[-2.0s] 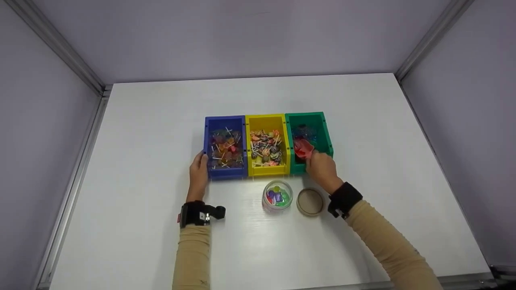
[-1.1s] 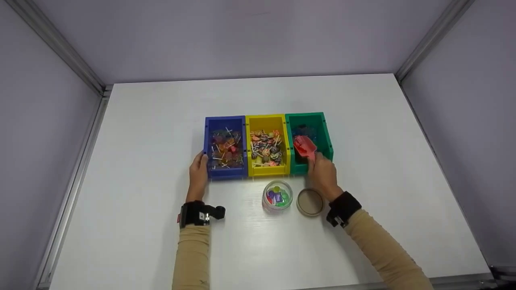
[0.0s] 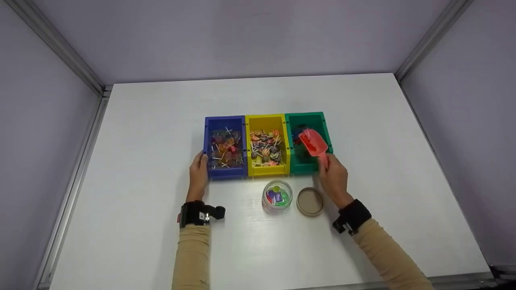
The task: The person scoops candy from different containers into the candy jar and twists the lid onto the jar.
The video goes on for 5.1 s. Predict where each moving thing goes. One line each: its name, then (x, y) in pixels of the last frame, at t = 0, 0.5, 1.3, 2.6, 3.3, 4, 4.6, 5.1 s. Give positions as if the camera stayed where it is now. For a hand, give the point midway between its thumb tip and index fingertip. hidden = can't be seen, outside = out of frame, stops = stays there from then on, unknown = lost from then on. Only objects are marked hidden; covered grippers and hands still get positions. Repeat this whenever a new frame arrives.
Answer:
red plastic scoop: (314, 145) (318, 148) (311, 163) (304, 191) (303, 191) (302, 190) (304, 188) (313, 168)
right hand: (320, 156) (326, 161) (323, 173) (319, 193) (317, 191) (314, 190) (318, 189) (328, 170)

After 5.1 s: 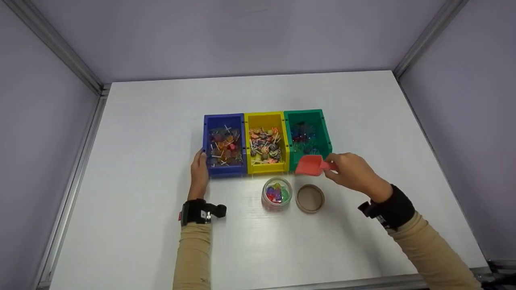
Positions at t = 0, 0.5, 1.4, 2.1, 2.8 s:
red plastic scoop: (312, 165) (314, 156) (315, 154) stops
right hand: (327, 167) (325, 157) (330, 152) (326, 143) (320, 143)

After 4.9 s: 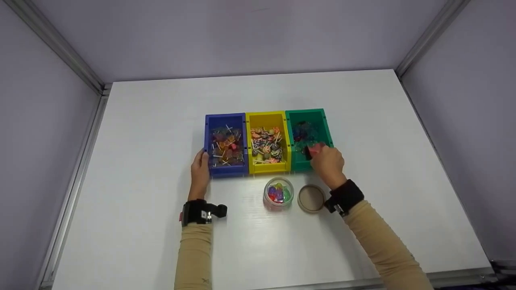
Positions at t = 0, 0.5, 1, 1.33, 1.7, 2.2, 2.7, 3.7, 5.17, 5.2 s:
red plastic scoop: (314, 150) (315, 145) (315, 147) (314, 145) (314, 143) (315, 142) (315, 143) (317, 144) (313, 162) (312, 163)
right hand: (320, 156) (317, 155) (318, 153) (317, 151) (316, 148) (315, 149) (318, 153) (322, 157) (325, 172) (325, 173)

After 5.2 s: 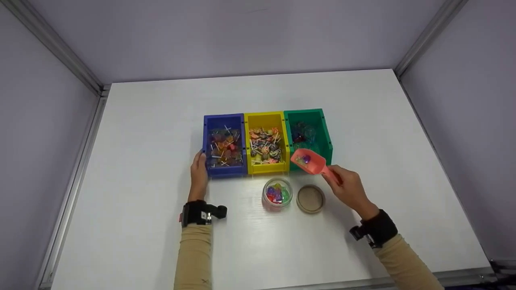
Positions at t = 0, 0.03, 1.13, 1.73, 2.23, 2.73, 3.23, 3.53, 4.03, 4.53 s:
red plastic scoop: (311, 163) (311, 163) (304, 190) (302, 191) (302, 191) (304, 189) (304, 190) (305, 187) (311, 174) (314, 158)
right hand: (323, 173) (323, 173) (318, 193) (317, 193) (315, 191) (317, 189) (316, 189) (319, 186) (325, 174) (327, 158)

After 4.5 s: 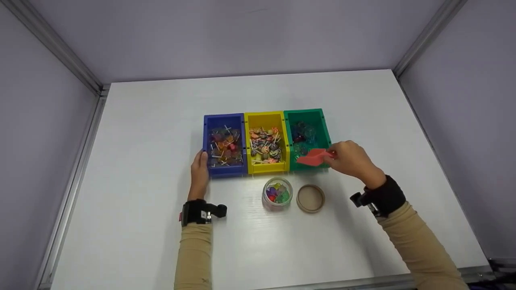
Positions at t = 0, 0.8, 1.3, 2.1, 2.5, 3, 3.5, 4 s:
red plastic scoop: (314, 157) (311, 153) (309, 153) (304, 154) stops
right hand: (327, 157) (320, 148) (316, 145) (309, 148) (313, 155) (317, 156) (313, 160) (310, 159)

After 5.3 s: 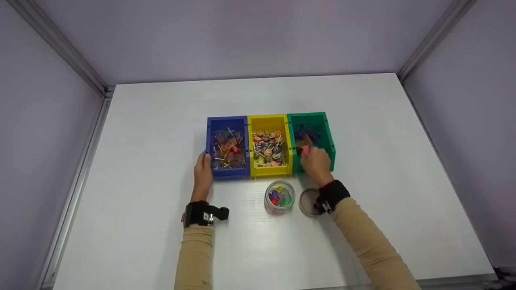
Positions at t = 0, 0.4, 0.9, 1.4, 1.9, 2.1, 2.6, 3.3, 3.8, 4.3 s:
red plastic scoop: (304, 145) (305, 145) (309, 145) (311, 145) (314, 145) (315, 145) (317, 148) (315, 158) (312, 170) (307, 181)
right hand: (304, 152) (307, 152) (311, 155) (315, 156) (320, 155) (322, 156) (326, 160) (327, 167) (326, 177) (323, 185)

